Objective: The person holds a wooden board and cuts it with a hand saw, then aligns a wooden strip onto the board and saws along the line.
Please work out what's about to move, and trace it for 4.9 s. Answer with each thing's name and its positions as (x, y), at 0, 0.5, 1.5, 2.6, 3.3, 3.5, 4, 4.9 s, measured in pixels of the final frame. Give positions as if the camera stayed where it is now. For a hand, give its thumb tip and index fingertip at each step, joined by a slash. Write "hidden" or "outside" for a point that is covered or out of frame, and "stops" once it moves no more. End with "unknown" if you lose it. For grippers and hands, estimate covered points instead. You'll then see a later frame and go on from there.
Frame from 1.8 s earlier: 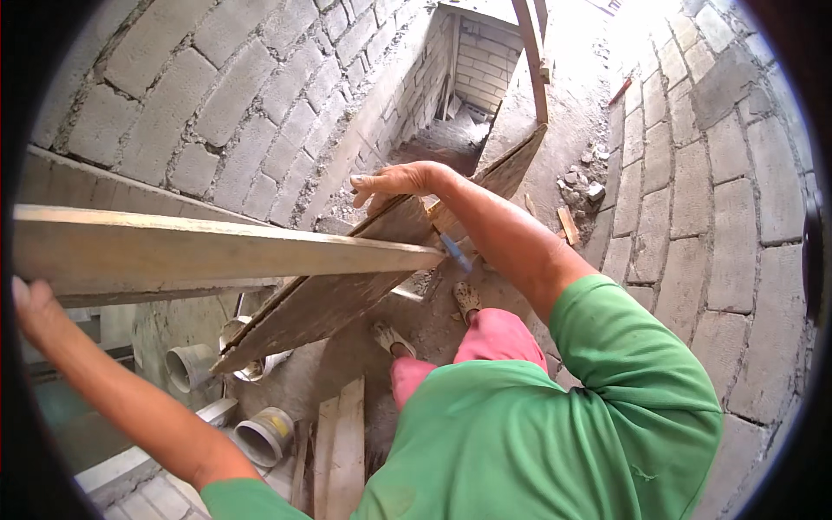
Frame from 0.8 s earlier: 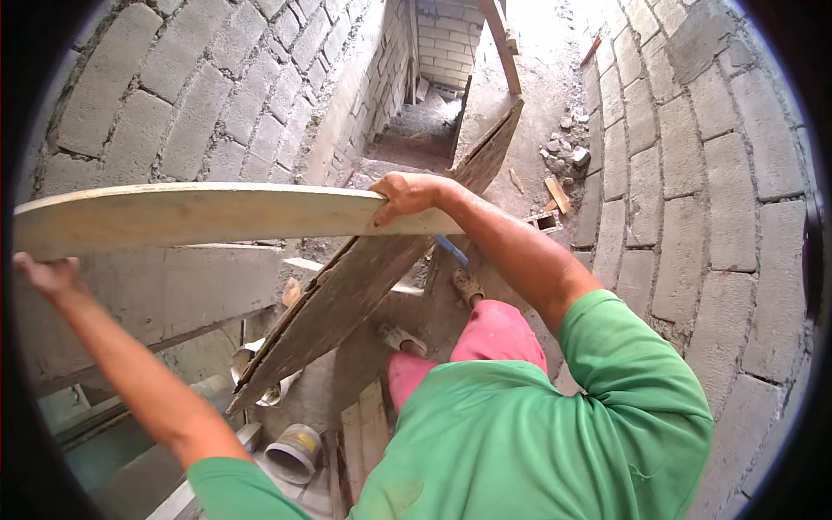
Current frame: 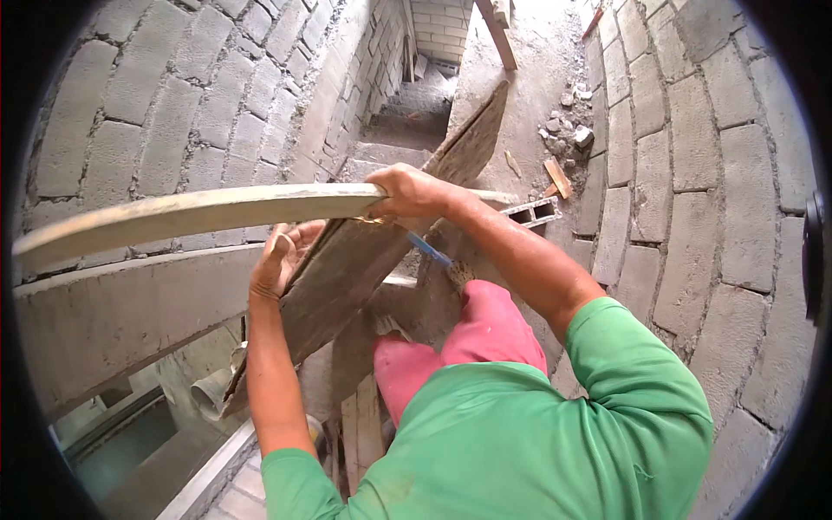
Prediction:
long wooden plank: (286, 203) (307, 199) (334, 204) (328, 205) (335, 190) (366, 187) (572, 168) (635, 324)
cement-stained plywood board: (370, 247) (370, 247) (370, 247) (375, 239) (377, 208) (377, 208) (378, 223) (364, 200)
left hand: (304, 237)/(315, 218) (303, 238)/(322, 218) (312, 211)/(306, 191) (285, 208)/(277, 193) (271, 186)/(270, 176) (279, 191)/(283, 177) (316, 229)/(321, 205) (277, 135)/(261, 138)
right hand: (371, 215)/(366, 193) (379, 212)/(381, 191) (405, 164)/(416, 158) (373, 166)/(392, 159) (328, 154)/(341, 130) (238, 207)/(250, 176) (577, 145)/(590, 139) (641, 314)/(638, 319)

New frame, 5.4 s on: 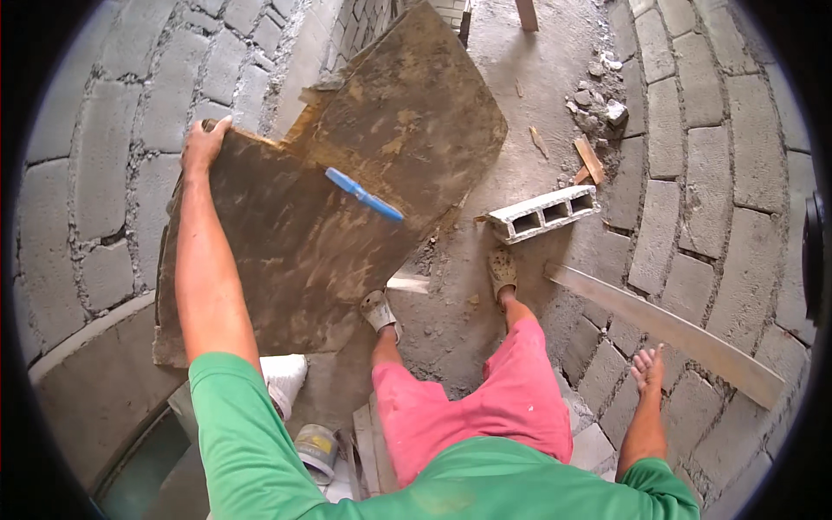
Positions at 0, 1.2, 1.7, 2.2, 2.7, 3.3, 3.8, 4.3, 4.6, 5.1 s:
cement-stained plywood board: (331, 201) (320, 201) (318, 197) (323, 205) (311, 214) (306, 211) (309, 208) (312, 204) (316, 202) (325, 199)
blue-handled hand saw: (338, 178) (317, 170) (337, 174) (347, 172) (372, 203) (392, 225) (380, 205) (391, 208) (335, 173) (379, 205)
left hand: (229, 119)/(204, 125) (297, 138)/(274, 137) (307, 131)/(288, 128) (303, 132)/(287, 127) (286, 144)/(268, 139) (283, 146)/(263, 142) (289, 140)/(271, 136) (291, 138)/(272, 132) (297, 135)/(274, 129) (311, 113)/(281, 112)
right hand: (662, 345)/(649, 349) (326, 195)/(337, 182) (359, 209)/(365, 191) (379, 208)/(377, 186) (415, 240)/(403, 218) (435, 259)/(418, 233) (418, 239)/(406, 216) (428, 244)/(414, 219) (366, 200)/(363, 183) (416, 246)/(407, 215)

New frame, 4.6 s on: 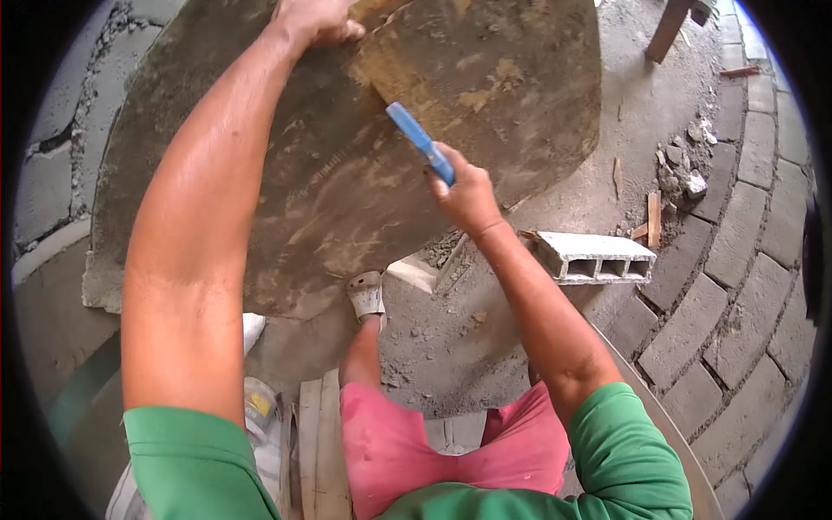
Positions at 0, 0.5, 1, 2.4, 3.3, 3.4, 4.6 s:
cement-stained plywood board: (351, 143) (366, 144) (352, 148) (368, 125) (331, 137) (352, 131) (345, 145)
blue-handled hand saw: (395, 112) (454, 190) (385, 91) (426, 108) (441, 172) (435, 136) (407, 132)
left hand: (362, 34)/(328, 15) (399, 9)/outside (369, 26)/(337, 19) (367, 28)/(344, 16) (353, 29)/(325, 20) (369, 23)/(341, 13) (357, 20)/(328, 10)
right hand: (431, 173)/(437, 145) (491, 282)/(497, 231) (417, 148)/(422, 116) (463, 183)/(461, 149) (489, 226)/(484, 190) (480, 195)/(476, 163) (450, 193)/(455, 163)

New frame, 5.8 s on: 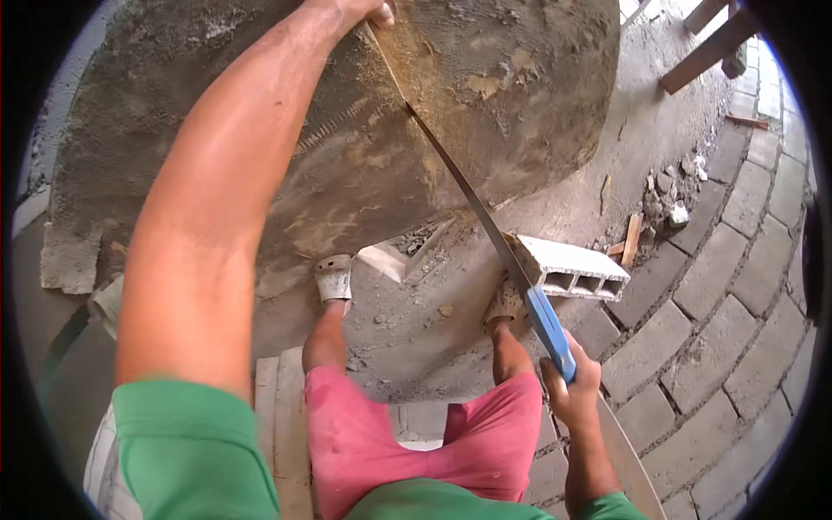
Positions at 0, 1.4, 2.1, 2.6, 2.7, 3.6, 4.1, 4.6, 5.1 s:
cement-stained plywood board: (351, 123) (356, 123) (394, 117) (389, 113) (368, 120) (381, 116) (382, 119) (395, 115) (391, 117)
blue-handled hand saw: (507, 256) (498, 257) (464, 119) (463, 129) (440, 119) (438, 119) (451, 119) (463, 120) (472, 150)
left hand: (380, 27)/outside (392, 36)/outside (419, 23)/outside (414, 29)/outside (407, 23)/outside (422, 43)/outside (428, 40)/outside (430, 44)/outside (420, 41)/outside
right hand: (530, 327)/(536, 289) (532, 346)/(540, 309) (482, 190)/(492, 163) (481, 207)/(488, 176) (466, 193)/(473, 163) (456, 181)/(466, 163) (467, 181)/(476, 161) (477, 179)/(487, 163) (483, 202)/(491, 182)

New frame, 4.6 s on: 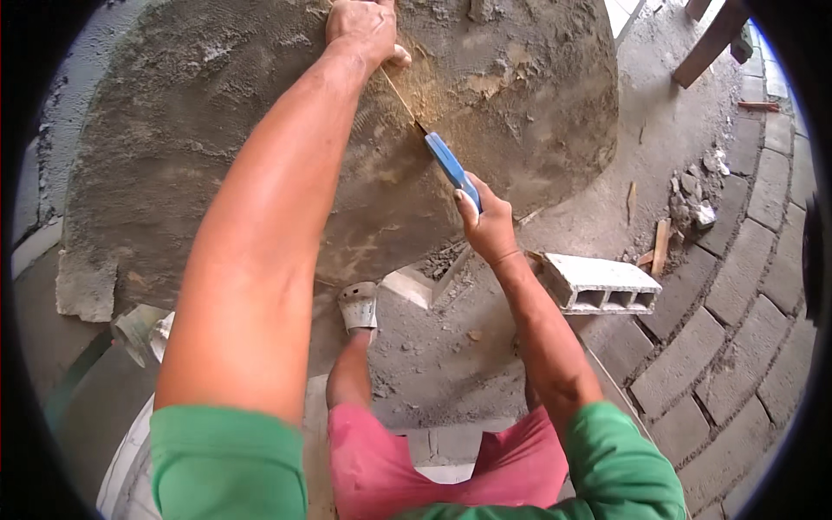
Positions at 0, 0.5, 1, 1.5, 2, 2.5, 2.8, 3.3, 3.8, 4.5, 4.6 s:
cement-stained plywood board: (361, 143) (357, 146) (333, 150) (360, 158) (344, 157) (338, 152) (377, 139) (382, 143) (380, 143) (356, 149) (358, 149)
blue-handled hand saw: (433, 139) (447, 171) (414, 150) (511, 302) (444, 209) (441, 212) (434, 145) (438, 152) (445, 155) (434, 200) (483, 281)
left hand: (390, 61)/outside (379, 59)/outside (372, 70)/outside (420, 118)/(445, 46) (410, 121)/(438, 50) (409, 119)/(439, 48) (443, 111)/(474, 41) (437, 106)/(470, 37) (438, 102)/(470, 33) (410, 118)/(438, 46) unknown
right hand: (456, 202)/(465, 182) (465, 226)/(472, 203) (435, 191)/(444, 189) (536, 372)/(543, 332) (478, 281)/(484, 246) (478, 288)/(482, 251) (456, 212)/(460, 184) (456, 220)/(461, 189) (460, 224)/(463, 194) (468, 275)/(470, 239) (517, 342)/(519, 304)

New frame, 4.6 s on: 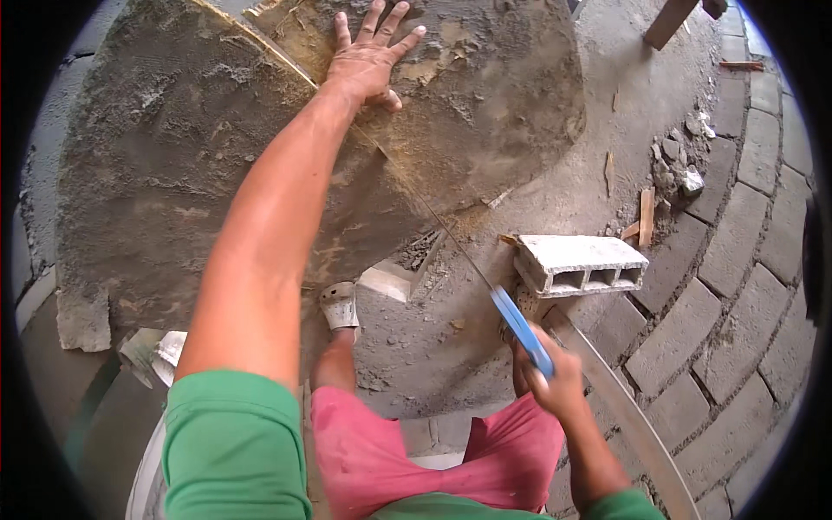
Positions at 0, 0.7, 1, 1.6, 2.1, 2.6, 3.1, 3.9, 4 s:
cement-stained plywood board: (347, 144) (362, 139) (338, 153) (348, 147) (334, 148) (341, 154) (368, 153) (348, 157) hidden
blue-handled hand saw: (481, 276) (438, 176) (463, 247) (497, 283) (481, 272) (475, 266) (407, 155) (423, 166) (457, 233)
right hand: (516, 340)/(519, 300) (485, 244)/(485, 209) (503, 314)/(501, 275) (521, 338)/(520, 299) (513, 327)/(513, 289) (512, 327)/(510, 288) (417, 197)/(428, 179) (456, 230)/(463, 212) (495, 297)/(500, 271)

